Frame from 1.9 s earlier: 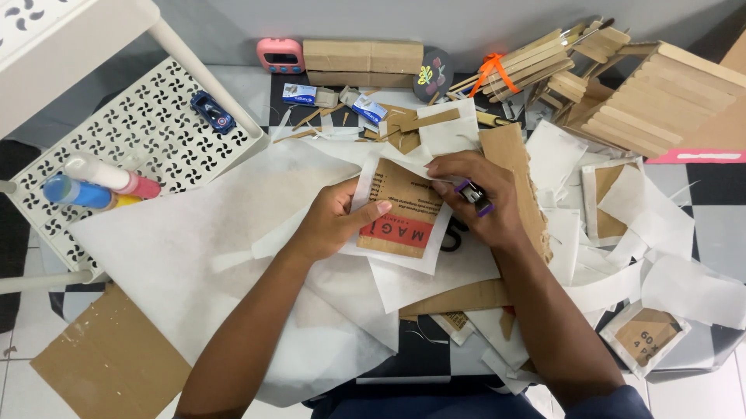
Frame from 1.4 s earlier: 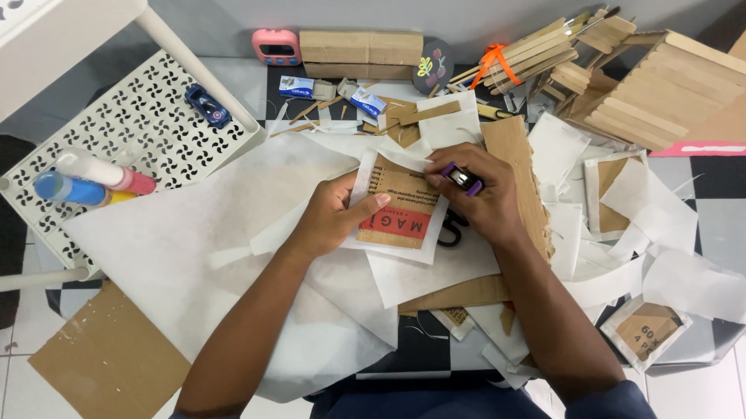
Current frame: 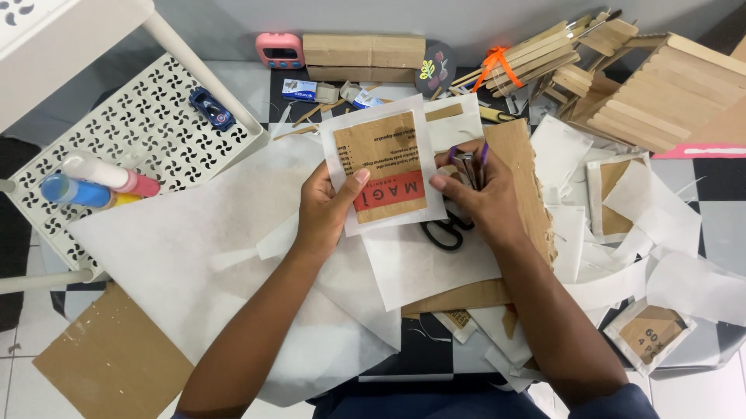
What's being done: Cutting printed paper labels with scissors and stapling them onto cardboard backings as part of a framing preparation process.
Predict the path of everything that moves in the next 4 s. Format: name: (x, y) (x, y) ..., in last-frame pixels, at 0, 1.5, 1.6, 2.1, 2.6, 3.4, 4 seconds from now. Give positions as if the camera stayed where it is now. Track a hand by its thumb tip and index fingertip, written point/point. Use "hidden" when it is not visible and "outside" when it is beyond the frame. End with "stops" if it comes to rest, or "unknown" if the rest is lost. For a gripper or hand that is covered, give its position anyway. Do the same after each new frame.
MAGI-printed cardboard piece with white paper backing: (382, 166) (412, 183) (412, 185) (424, 194) (441, 190) (407, 191) (366, 165)
small purple and silver stapler: (470, 168) (428, 282) stops
left hand: (366, 167)/(369, 159) (379, 176)/(387, 181) (399, 194)/(396, 183) (412, 216)/(412, 186) (322, 171)/(368, 143) (406, 190)/(395, 165) (366, 160)/(363, 140)
right hand: (434, 180)/(445, 160) (440, 190)/(466, 169) (440, 191)/(460, 169) (438, 200)/(494, 128) (468, 202)/(478, 157) (442, 211)/(457, 191) (447, 226)/(449, 210)

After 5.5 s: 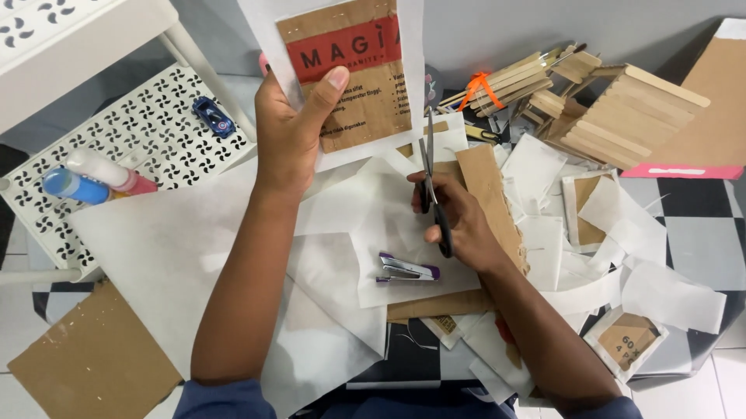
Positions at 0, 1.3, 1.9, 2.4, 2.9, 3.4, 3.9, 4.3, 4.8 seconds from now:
MAGI-printed cardboard piece with white paper backing: (350, 76) (364, 86) (362, 86) (370, 89) (388, 100) (393, 104) (392, 102) (399, 110) (414, 121)
black-handled scissors: (430, 180) (435, 175) (436, 173) (440, 175) (448, 173) (453, 173) (454, 170) (458, 176) (466, 178)
left hand: (340, 73)/(340, 51) (355, 80)/(357, 62) (354, 81)/(354, 61) (362, 86)/(361, 68) (380, 99)/(380, 78) (386, 103)/(388, 82) (384, 100)/(387, 80) (391, 108)/(395, 87) (411, 117)/(409, 93)
right hand: (432, 236)/(414, 183) (434, 231)/(417, 183) (431, 230)/(421, 189) (431, 233)/(423, 189) (439, 228)/(429, 181) (442, 226)/(435, 186) (438, 225)/(438, 188) (445, 231)/(438, 190) (447, 226)/(442, 177)

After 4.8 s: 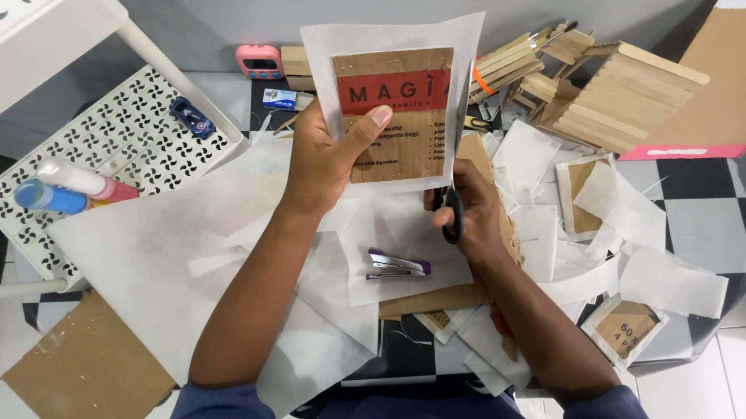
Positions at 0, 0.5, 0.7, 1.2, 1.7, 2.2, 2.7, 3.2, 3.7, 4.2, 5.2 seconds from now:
MAGI-printed cardboard piece with white paper backing: (394, 115) (392, 115) (398, 119) (406, 126) (413, 131) (411, 131) (410, 131) (416, 137) (415, 136) (411, 136) (404, 180)
black-handled scissors: (453, 171) (453, 167) (457, 166) (464, 160) (470, 156) (470, 152) (470, 150) (476, 151) (478, 149) (499, 143) (490, 123)
left hand: (389, 111)/(387, 86) (388, 111)/(387, 84) (394, 117)/(393, 92) (404, 122)/(405, 98) (411, 129)/(415, 105) (408, 129)/(408, 105) (407, 130)/(407, 104) (414, 136)/(415, 112) (413, 136)/(415, 113) (414, 133)/(417, 109) (409, 184)/(416, 166)
right hand: (436, 222)/(431, 171) (435, 215)/(435, 170) (436, 218)/(436, 173) (445, 218)/(441, 164) (451, 212)/(446, 154) (450, 208)/(449, 154) (450, 205)/(453, 159) (456, 210)/(453, 159) (458, 210)/(459, 164) (468, 209)/(471, 146) (455, 175)/(459, 134)

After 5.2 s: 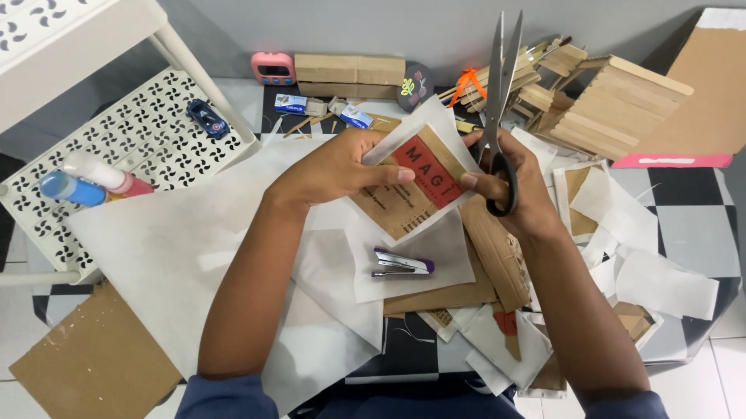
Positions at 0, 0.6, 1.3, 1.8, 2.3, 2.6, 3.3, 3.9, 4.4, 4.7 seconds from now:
MAGI-printed cardboard piece with white paper backing: (410, 180) (423, 88) (390, 74) (323, 43) (333, 49) (334, 49) (332, 47) (330, 47) (339, 50) (346, 53)
black-handled scissors: (492, 128) (537, 76) (506, 91) (437, 126) (437, 124) (438, 123) (437, 121) (438, 119) stops
left hand: (417, 181)/(422, 167) (404, 109)/(403, 91) (381, 100)/(371, 76) (311, 69)/(299, 33) (320, 76)/(317, 43) (320, 75)/(315, 43) (320, 75)/(314, 45) (317, 73)/(312, 44) (325, 80)/(318, 46) (330, 79)/(327, 49)
right hand: (458, 177)/(462, 138) (485, 110)/(512, 74) (470, 136)/(482, 86) (438, 194)/(416, 137) (437, 192)/(418, 137) (439, 191)/(419, 137) (434, 189)/(421, 137) (430, 183)/(424, 139) stops

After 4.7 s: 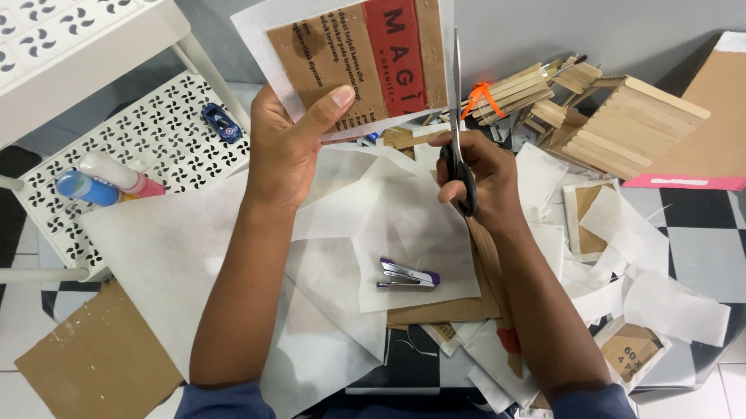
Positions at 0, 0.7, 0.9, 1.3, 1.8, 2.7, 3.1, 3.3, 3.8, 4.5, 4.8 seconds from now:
MAGI-printed cardboard piece with white paper backing: (364, 66) (362, 67) (372, 71) (371, 72) (377, 76) (380, 78) (393, 90) (391, 89) (400, 98) (405, 102) (404, 109)
black-handled scissors: (456, 130) (458, 129) (460, 129) (461, 128) (464, 128) (467, 125) (472, 124) (471, 121) (484, 120) (487, 114) (516, 113)
left hand: (347, 92)/(345, 61) (346, 94)/(344, 64) (355, 98)/(352, 63) (355, 100)/(352, 65) (360, 104)/(362, 76) (368, 107)/(363, 73) (377, 114)/(374, 77) (375, 112)/(373, 78) (385, 119)/(381, 88) (390, 119)/(389, 93) (396, 125)/(392, 98)
right hand: (447, 197)/(437, 147) (445, 196)/(440, 146) (449, 197)/(441, 145) (448, 195)/(442, 145) (448, 194)/(443, 143) (442, 193)/(445, 140) (448, 194)/(450, 140) (446, 190)/(452, 140) (452, 189)/(458, 142) (454, 185)/(462, 136) (483, 170)/(487, 113)

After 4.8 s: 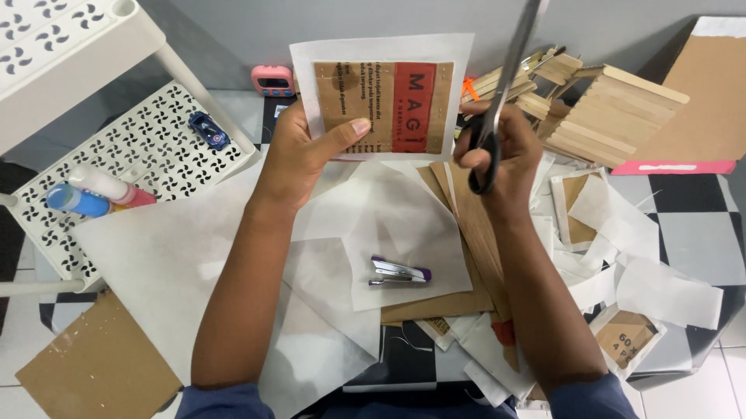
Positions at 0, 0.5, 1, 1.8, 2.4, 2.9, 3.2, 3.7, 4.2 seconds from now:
MAGI-printed cardboard piece with white paper backing: (382, 108) (385, 154) (397, 113) (394, 104) (329, 69) (333, 89) (356, 103) (366, 112) (372, 116)
black-handled scissors: (494, 107) (467, 103) (489, 106) (490, 110) (456, 126) (425, 150) (428, 151) (438, 148) (442, 147)
left hand: (375, 124)/(370, 98) (368, 162)/(377, 144) (401, 129)/(390, 116) (393, 120)/(388, 105) (327, 91)/(322, 70) (347, 112)/(317, 86) (369, 122)/(346, 102) (378, 128)/(361, 108) (385, 135)/(366, 111)
right hand: (464, 165)/(467, 109) (435, 152)/(447, 120) (440, 132)/(464, 101) (445, 142)/(463, 112) (434, 183)/(439, 140) (413, 205)/(394, 155) (416, 212)/(404, 166) (421, 204)/(416, 170) (421, 198)/(416, 170)

